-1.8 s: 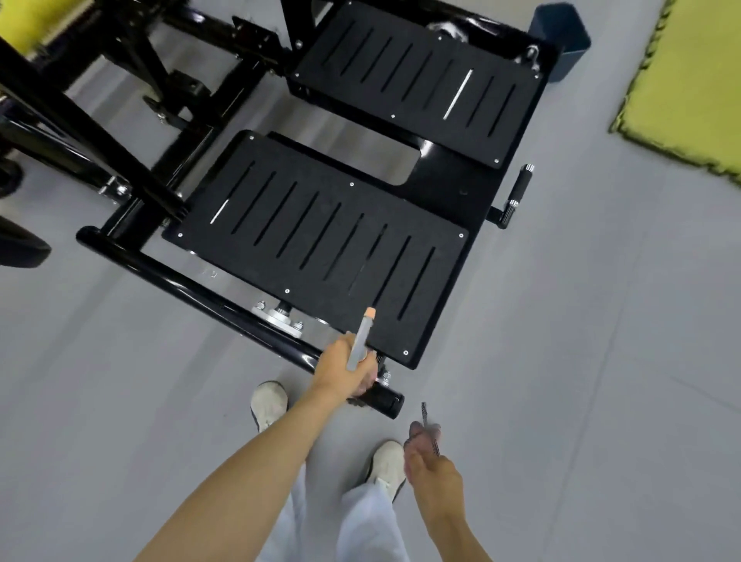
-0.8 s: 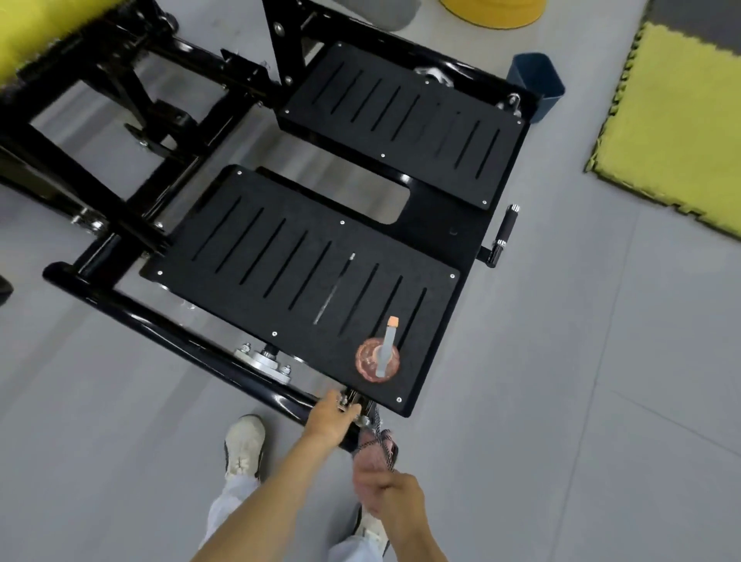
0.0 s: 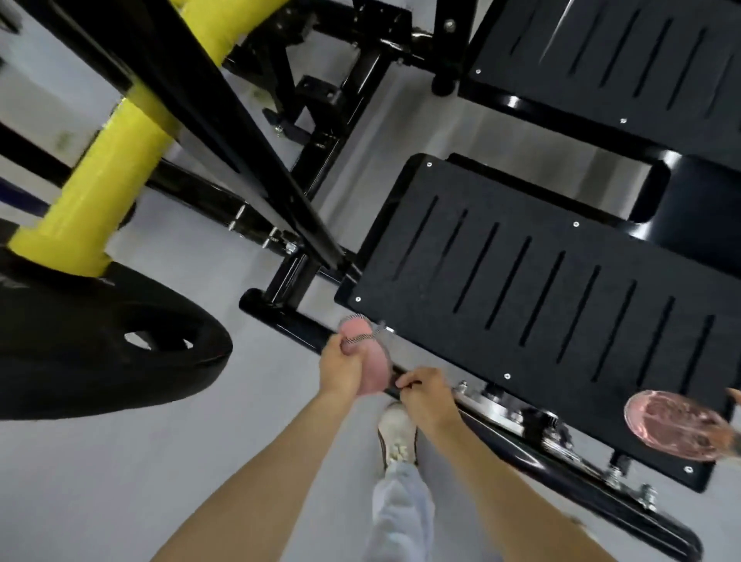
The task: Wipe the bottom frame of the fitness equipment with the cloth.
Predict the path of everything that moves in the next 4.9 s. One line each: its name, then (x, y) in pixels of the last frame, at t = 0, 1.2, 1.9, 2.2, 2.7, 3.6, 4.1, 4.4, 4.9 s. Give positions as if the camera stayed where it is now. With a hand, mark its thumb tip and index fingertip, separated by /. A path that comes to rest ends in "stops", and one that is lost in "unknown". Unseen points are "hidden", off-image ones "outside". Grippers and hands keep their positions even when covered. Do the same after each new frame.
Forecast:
pink cloth with checkered edge: (366, 355) (303, 253) (300, 272) (293, 296) (275, 246) (287, 304) (283, 297) (352, 333) (352, 342)
left hand: (356, 350)/(354, 342) (277, 260)/(305, 265) (282, 296)/(305, 286) (284, 329)/(295, 294) (275, 254)/(275, 248) (279, 344)/(277, 301) (284, 334)/(275, 297) (342, 326)/(350, 325) (363, 350)/(383, 350)
right hand: (409, 398)/(397, 390) (400, 388)/(406, 370) (397, 392)/(407, 370) (398, 388)/(408, 365) (399, 384)/(407, 368) (390, 386)/(405, 368) (390, 385)/(407, 366) (391, 384)/(407, 367) (418, 401)/(431, 384)

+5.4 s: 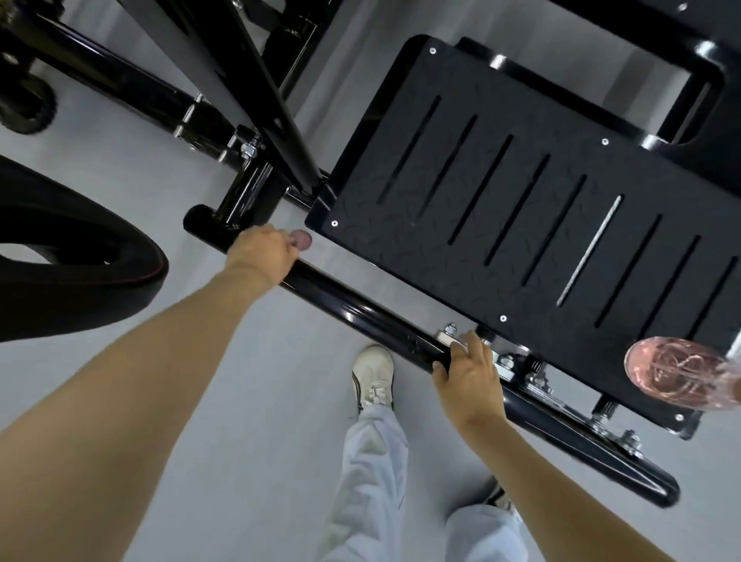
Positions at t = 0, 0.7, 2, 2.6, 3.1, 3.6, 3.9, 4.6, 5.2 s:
pink cloth with checkered edge: (289, 240) (387, 307) (221, 265) (317, 317) (383, 353) (482, 357) (577, 424) (594, 411) (634, 444)
left hand: (287, 240)/(280, 244) (343, 324)/(375, 291) (232, 256)/(252, 253) (315, 310)/(331, 310) (385, 344)/(407, 342) (465, 398)/(475, 346) (527, 446)/(567, 415) (607, 409)/(573, 401) (605, 498)/(630, 447)
right hand: (439, 358)/(454, 345) (469, 365)/(465, 354) (414, 329)/(411, 323) (470, 374)/(456, 334) (532, 407)/(546, 358) (570, 442)/(580, 395) (612, 467)/(619, 417) (665, 512)/(652, 465) (687, 521)/(670, 479)

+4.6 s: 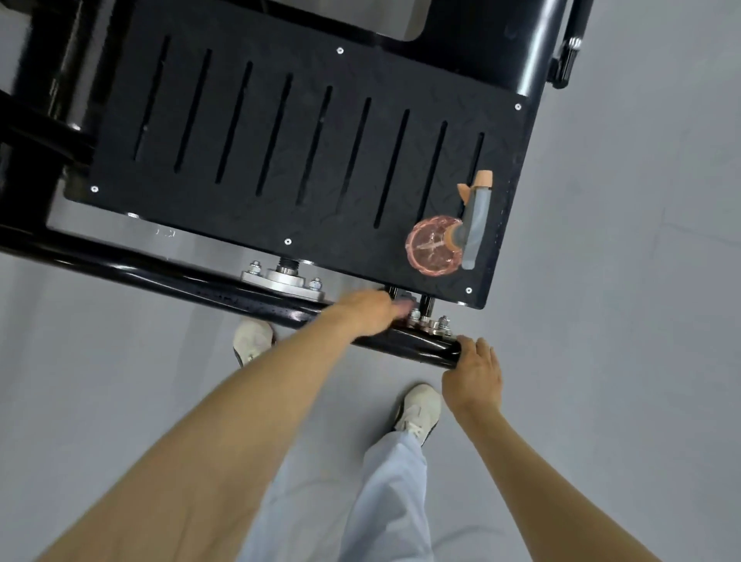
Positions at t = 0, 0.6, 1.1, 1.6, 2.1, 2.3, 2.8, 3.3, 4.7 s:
pink cloth with checkered edge: (401, 307) (422, 323) (471, 331) (470, 338) (330, 305) (435, 337) (438, 376) (314, 347) (448, 331)
left hand: (403, 300)/(389, 305) (401, 377)/(424, 327) (490, 343)/(482, 337) (417, 365)/(470, 341) (342, 365)/(332, 306) (462, 378)/(447, 338) (462, 369)/(472, 365) (300, 343)/(297, 344) (469, 350)/(457, 342)
right hand: (463, 375)/(459, 340) (485, 377)/(479, 348) (486, 385)/(486, 363) (484, 390)/(478, 367) (489, 386)/(477, 346) (482, 373)/(476, 345) (489, 343)/(474, 354) (482, 345)/(471, 366) (540, 347)/(515, 364)

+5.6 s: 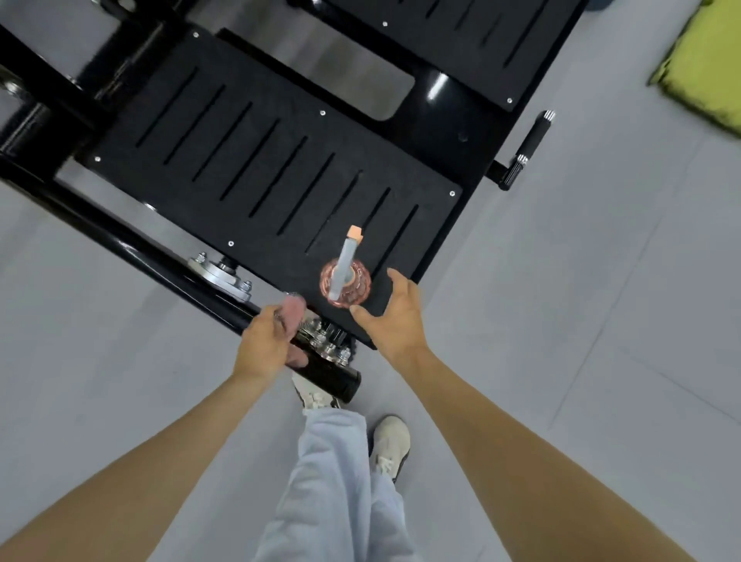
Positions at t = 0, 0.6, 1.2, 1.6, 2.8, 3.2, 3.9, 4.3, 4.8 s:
pink spray bottle with grey trigger: (345, 278) (385, 283) (489, 297) (563, 307) (525, 174) (536, 165) (581, 127) (580, 128) (574, 129)
pink cloth with checkered edge: (291, 322) (299, 177) (369, 295) (359, 239) (393, 151) (409, 105) (468, 98) (426, 85) (435, 137)
left hand: (284, 337)/(286, 316) (282, 209)/(290, 170) (344, 312)/(392, 290) (382, 280)/(372, 248) (397, 179)/(382, 147) (422, 129)/(416, 94) (481, 136)/(474, 79) (443, 108)/(419, 59) (450, 135)/(426, 117)
right hand: (351, 305)/(389, 268) (359, 273)/(391, 271) unknown

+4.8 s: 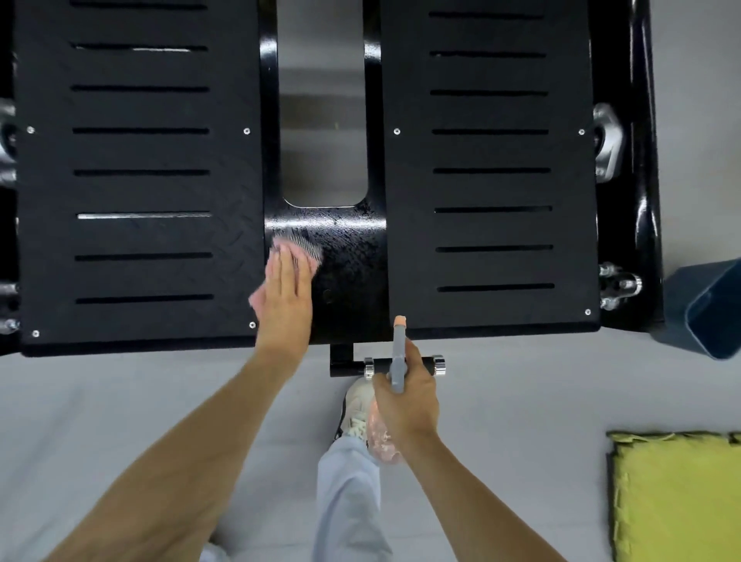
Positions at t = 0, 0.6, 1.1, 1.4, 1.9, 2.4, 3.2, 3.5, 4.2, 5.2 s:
pink spray bottle with grey trigger: (389, 417) (419, 445) (413, 556) outside outside (401, 511) (415, 528) (406, 506) (404, 504) (361, 512)
pink cloth with checkered edge: (287, 271) (376, 280) (342, 386) (297, 399) (354, 468) (369, 402) (389, 408) (439, 429) (445, 406) (395, 415)
left hand: (304, 286)/(306, 247) (374, 311)/(376, 257) (308, 418)/(331, 346) (273, 406)/(292, 364) (337, 477)/(361, 471) (366, 399)/(368, 390) (383, 396)/(393, 383) (422, 474)/(411, 399) (421, 437)/(426, 419) (373, 429)/(374, 428)
right hand: (378, 373)/(396, 333) (409, 395)/(424, 358) (417, 447)/(421, 440) (431, 483)/(439, 494) (435, 482)/(437, 481) (400, 438)/(386, 433) (407, 452)/(390, 438) (404, 423)/(410, 413) (432, 410)/(422, 395) (400, 408)/(390, 400)

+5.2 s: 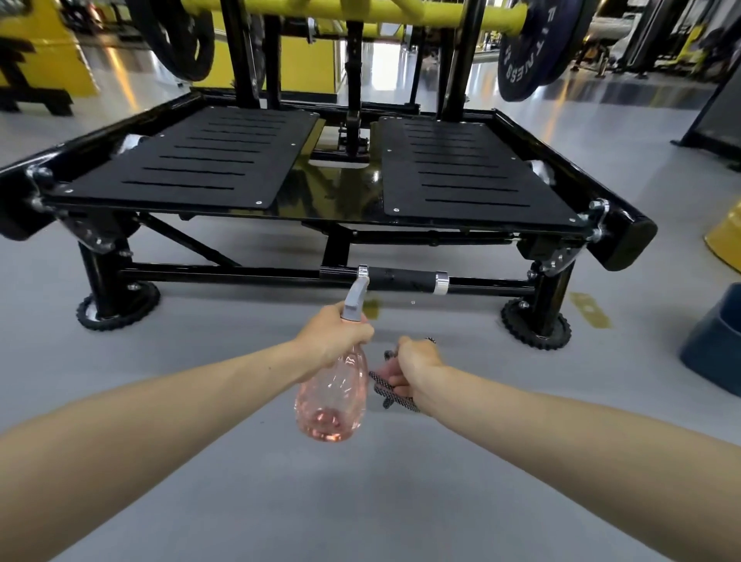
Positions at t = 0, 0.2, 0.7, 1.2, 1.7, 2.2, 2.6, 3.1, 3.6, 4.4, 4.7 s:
pink spray bottle with grey trigger: (336, 380) (319, 379) (281, 330) (272, 363) (271, 361) (271, 381) stops
pink cloth with checkered edge: (396, 380) (387, 383) (388, 381) (370, 374) (360, 364) (366, 355) (381, 350) (370, 363) (368, 370) (383, 364) (393, 362)
left hand: (364, 336)/(366, 329) (348, 335)/(345, 328) (318, 296)/(319, 296) (289, 338)/(283, 336) (282, 335)/(276, 337) (283, 388)/(274, 410) (343, 364)/(378, 333) (363, 345)/(359, 338) (366, 344)/(375, 346) (367, 347)/(376, 351) (371, 380)/(388, 365)
right hand: (401, 347)/(389, 360) (394, 349)/(380, 364) (394, 353)/(374, 375) (364, 350)/(372, 358) (360, 374)/(360, 363) (374, 330)/(373, 345) (404, 328)/(383, 335) (395, 340)/(375, 362) (368, 373)/(373, 350) (403, 347)/(386, 318) (399, 347)/(384, 313)

